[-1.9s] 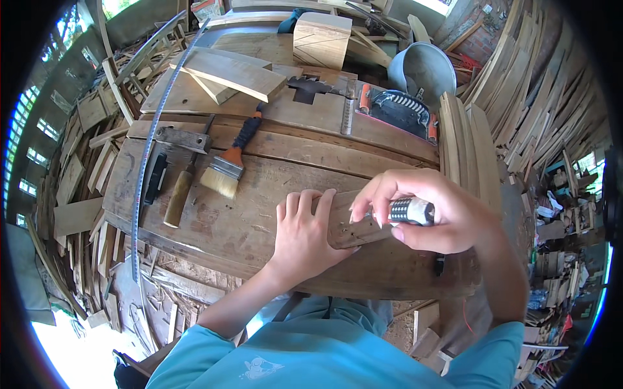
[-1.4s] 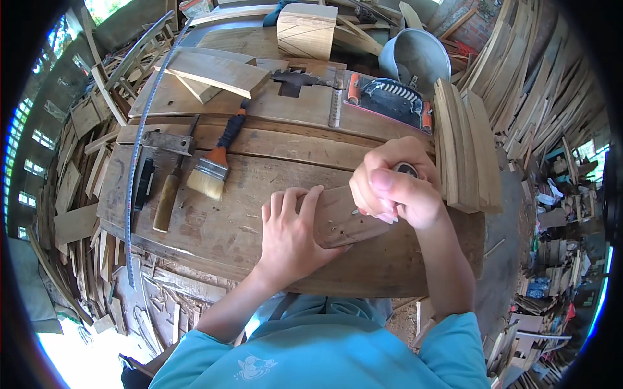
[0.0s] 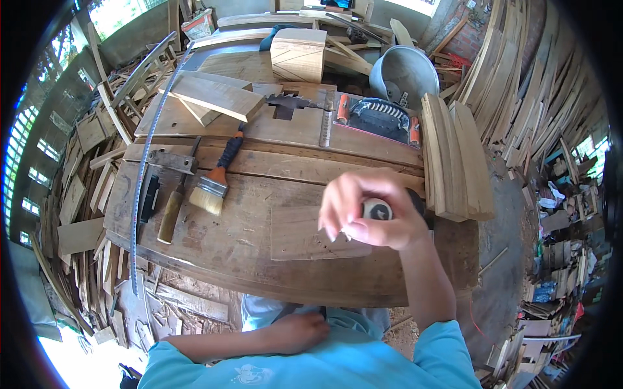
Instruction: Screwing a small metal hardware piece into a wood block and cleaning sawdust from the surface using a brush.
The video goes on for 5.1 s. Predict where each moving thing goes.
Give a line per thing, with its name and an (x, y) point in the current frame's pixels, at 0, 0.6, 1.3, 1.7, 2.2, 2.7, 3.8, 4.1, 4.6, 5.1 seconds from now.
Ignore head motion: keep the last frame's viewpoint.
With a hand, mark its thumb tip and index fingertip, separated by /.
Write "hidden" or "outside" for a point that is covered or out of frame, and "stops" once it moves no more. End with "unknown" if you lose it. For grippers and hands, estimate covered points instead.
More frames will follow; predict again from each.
stars-and-stripes screwdriver: (373, 212) (381, 195) (374, 199) (360, 229) (346, 221) (339, 220) (373, 202) (375, 209) (346, 204) (349, 200)
flat wood block with holes: (313, 231) (313, 231) (330, 228) (330, 231) (328, 232) (331, 233) (280, 238) (287, 229) (344, 246) (331, 242)
small metal screw: hidden hidden (327, 215) (321, 222) (311, 227) (310, 222) hidden hidden hidden hidden
left hand: (323, 340)/(322, 332) (323, 304)/(326, 297) (322, 265)/(312, 199) (326, 258)/(313, 201) (327, 259)/(316, 202) (323, 262)/(314, 203) (389, 219)/(385, 187) (392, 209)/(389, 207) (389, 199)/(366, 204) (380, 205)/(354, 210)
right hand: (342, 240)/(352, 227) (351, 205)/(357, 212) (368, 194)/(362, 206) (389, 207)/(379, 213) (372, 225)/(368, 209) (381, 213)/(373, 213) (344, 208)/(358, 191) (330, 261)/(340, 197) (329, 259)/(339, 200) (327, 256)/(338, 199)

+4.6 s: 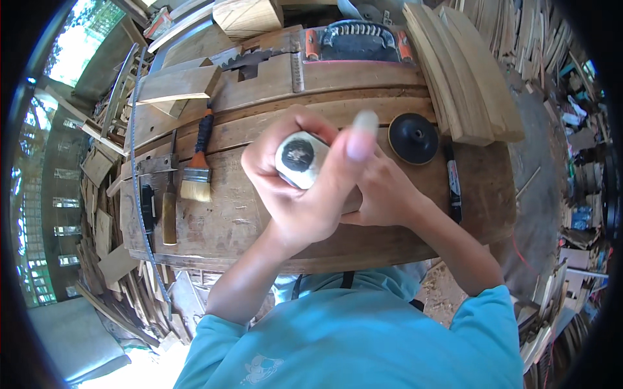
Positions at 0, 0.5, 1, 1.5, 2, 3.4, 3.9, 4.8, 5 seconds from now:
stars-and-stripes screwdriver: (302, 161) (297, 158) (325, 152) (317, 176) (335, 177) (332, 182) (327, 245) (386, 231) (283, 164)
flat wood block with holes: (350, 199) (334, 197) (336, 203) (265, 205) (271, 203) (272, 201) (308, 201) (295, 195) (312, 199)
left hand: (361, 139)/(336, 153) (345, 153)/(315, 167) (371, 172)/(339, 128) (356, 180)/(339, 137) (372, 151)/(355, 162) (383, 155)/(366, 161) (369, 245)/(351, 229) (416, 205)/(392, 210) (330, 139)/(318, 164)

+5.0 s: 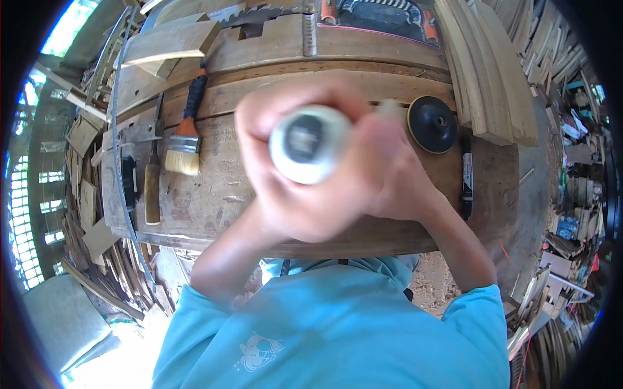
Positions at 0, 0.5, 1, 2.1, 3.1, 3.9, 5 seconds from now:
stars-and-stripes screwdriver: (310, 145) (352, 129) (377, 155) (345, 165) (337, 171) (351, 182) (370, 162)
flat wood block with holes: (315, 178) (362, 188) (314, 178) (326, 182) (325, 178) (330, 182) (323, 177)
small metal screw: hidden hidden (419, 180) (415, 169) (405, 169) (412, 163) (418, 170)
left hand: (382, 119)/(357, 149) (421, 122)/(365, 123) (392, 192)/(364, 130) (413, 167)/(344, 168) (377, 136)/(330, 118) (403, 153)/(358, 158) (412, 182)/(303, 90)
right hand: (352, 196)/(345, 127) (342, 199)/(342, 125) (332, 195)/(337, 125) stops

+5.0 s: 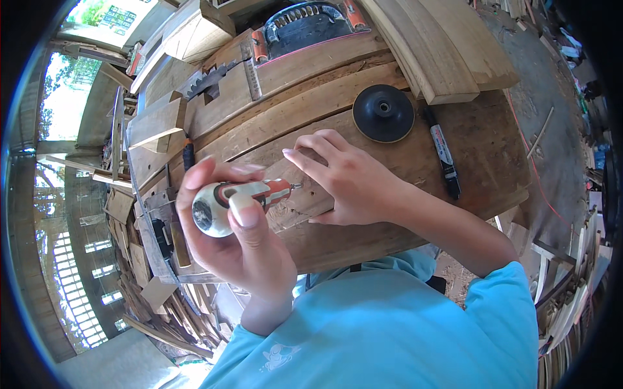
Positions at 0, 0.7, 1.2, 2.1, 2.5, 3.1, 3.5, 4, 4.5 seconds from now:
stars-and-stripes screwdriver: (238, 199) (239, 202) (224, 210) (243, 218) (315, 272) (168, 142) (220, 148) (219, 153) (216, 161)
flat wood block with holes: (297, 199) (300, 203) (300, 202) (327, 201) (290, 181) (286, 207) (284, 206) (287, 205) (284, 169)
small metal screw: (299, 186) (300, 186) (301, 191) hidden hidden (308, 192) (315, 186) (322, 181) (331, 143)
left hand: (239, 211)/(197, 165) (229, 210)/(208, 171) (237, 175)/(233, 182) (268, 261)/(254, 246) (296, 309)/(288, 287) (148, 127)/(159, 108) (211, 123)/(207, 115) (219, 153)/(204, 140) (190, 250)/(175, 248)
right hand: (317, 213)/(292, 152) (315, 216)/(292, 155) (316, 216)/(294, 155) (322, 222)/(296, 158) (322, 216)/(289, 161) (312, 210)/(296, 193) (312, 191)/(304, 189) (319, 183)/(311, 182) (330, 146)/(329, 142)

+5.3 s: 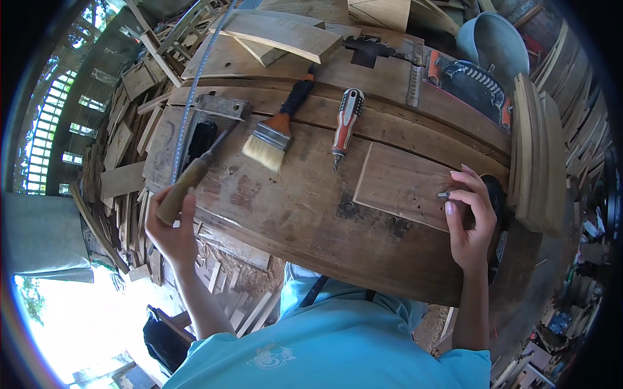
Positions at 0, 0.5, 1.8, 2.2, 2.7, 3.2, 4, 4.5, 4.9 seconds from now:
wooden-handled file: (191, 178) (174, 193) (426, 143) (387, 112) (387, 129) (401, 125) stops
orange and black paintbrush: (279, 124) (279, 124) (279, 124) (279, 124) (279, 124) (279, 124) (435, 127) (497, 211) (477, 258)
left hand: (190, 192)/(175, 187) (165, 202)/(150, 193) (225, 188)/(210, 172) (227, 183)/(223, 172) (223, 179)/(221, 174) (223, 179)/(220, 175) (272, 186)/(265, 163) (374, 219)/(408, 145) (371, 211)/(402, 147)
right hand: (450, 203)/(451, 197) (453, 201)/(454, 194) (447, 106)/(431, 128) (384, 96)/(401, 124) (389, 105)/(412, 91) (316, 105)/(308, 93) (474, 145)/(485, 116) (517, 219)/(533, 199) (490, 296)/(491, 266)

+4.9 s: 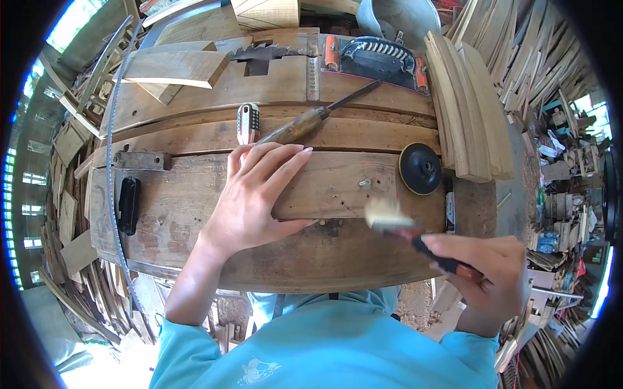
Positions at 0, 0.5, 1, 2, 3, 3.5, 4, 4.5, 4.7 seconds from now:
flat wood block with holes: (331, 185) (334, 183) (340, 184) (339, 179) (309, 200) stops
orange and black paintbrush: (419, 238) (423, 247) (403, 153) (314, 240) (376, 110) (373, 117) (369, 117) (363, 117) hidden
small metal screw: hidden hidden hidden hidden (154, 225) (172, 218) (197, 208) (230, 196) (272, 175)
left hand: (299, 220)/(307, 149) (299, 221)/(309, 152) (316, 221)/(318, 150) (320, 246)/(309, 141) (165, 199)/(161, 196) (154, 236)/(156, 221) (167, 234)/(166, 232) (230, 209)/(226, 197) (265, 187)/(261, 172)
right hand: (449, 268)/(436, 243) (461, 248)/(450, 221) (440, 205)/(433, 168) (368, 252)/(339, 226) (434, 69)/(428, 61) (412, 98)/(426, 81) (284, 118)/(268, 97) (244, 183)/(243, 180) (289, 174)/(275, 163)

